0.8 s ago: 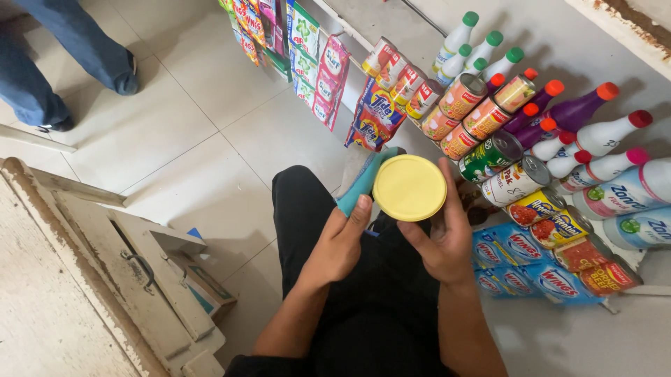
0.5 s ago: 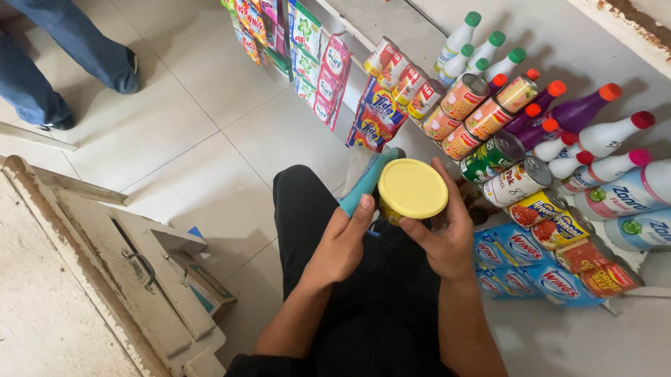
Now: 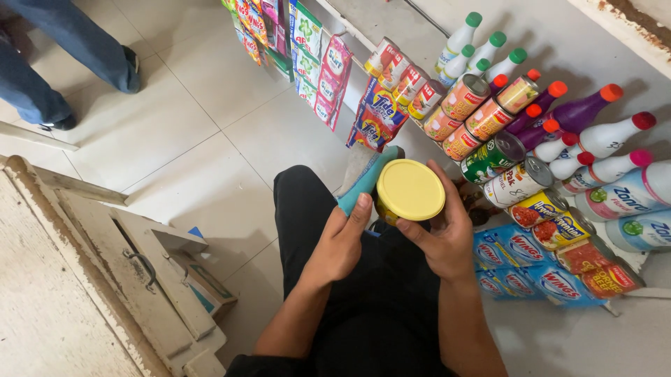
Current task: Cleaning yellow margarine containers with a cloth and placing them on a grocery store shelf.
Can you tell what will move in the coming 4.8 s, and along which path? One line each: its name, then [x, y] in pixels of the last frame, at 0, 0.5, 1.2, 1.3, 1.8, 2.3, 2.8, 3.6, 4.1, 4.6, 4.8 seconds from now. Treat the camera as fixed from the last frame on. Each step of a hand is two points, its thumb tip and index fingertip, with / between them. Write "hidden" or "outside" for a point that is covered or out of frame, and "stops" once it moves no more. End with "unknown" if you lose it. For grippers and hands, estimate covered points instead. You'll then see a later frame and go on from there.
yellow margarine tub: [410, 193] [409, 192] [418, 187] [414, 192] [407, 207] [411, 205] [403, 205] [414, 201] [409, 199] [418, 196] [426, 193]
teal and grey cloth: [363, 178] [363, 178] [367, 183] [366, 183] [371, 183] [379, 192] [374, 189] [383, 189] [372, 191] [370, 189] [375, 187]
left hand: [368, 197]/[387, 177] [366, 205]/[378, 181] [373, 200]/[396, 218] [374, 199]/[389, 180] [375, 204]/[395, 222] [389, 210]/[396, 198] [383, 198]/[376, 235] [379, 212]/[386, 243] [370, 198]/[377, 234] [370, 196]/[389, 226] [376, 200]/[382, 240]
right hand: [391, 224]/[430, 165] [390, 223]/[428, 165] [393, 216]/[442, 164] [388, 223]/[444, 164] [376, 240]/[428, 169] [377, 225]/[418, 171] [372, 225]/[410, 168] [381, 219]/[422, 168] [383, 223]/[428, 170] [390, 227]/[439, 171] [398, 217]/[451, 167]

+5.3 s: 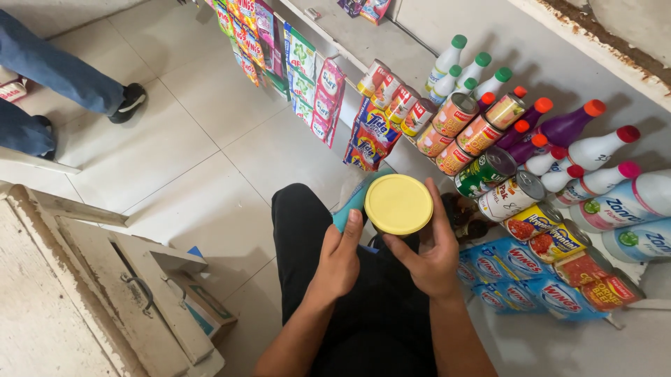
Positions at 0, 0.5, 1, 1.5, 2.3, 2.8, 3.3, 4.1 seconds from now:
yellow margarine tub: [398, 205] [409, 201] [409, 209] [408, 209] [406, 206] [404, 207] [408, 219] [401, 204]
left hand: [358, 209]/[382, 197] [363, 219]/[384, 200] [363, 214]/[389, 225] [362, 212]/[389, 223] [361, 211]/[386, 208] [365, 213]/[387, 199] [368, 220]/[390, 202] [366, 224]/[379, 203]
right hand: [378, 239]/[426, 184] [384, 230]/[437, 183] [398, 237]/[433, 184] [398, 236]/[433, 185] [394, 234]/[432, 186] [401, 230]/[423, 182] [395, 245]/[421, 184] [394, 231]/[430, 182]

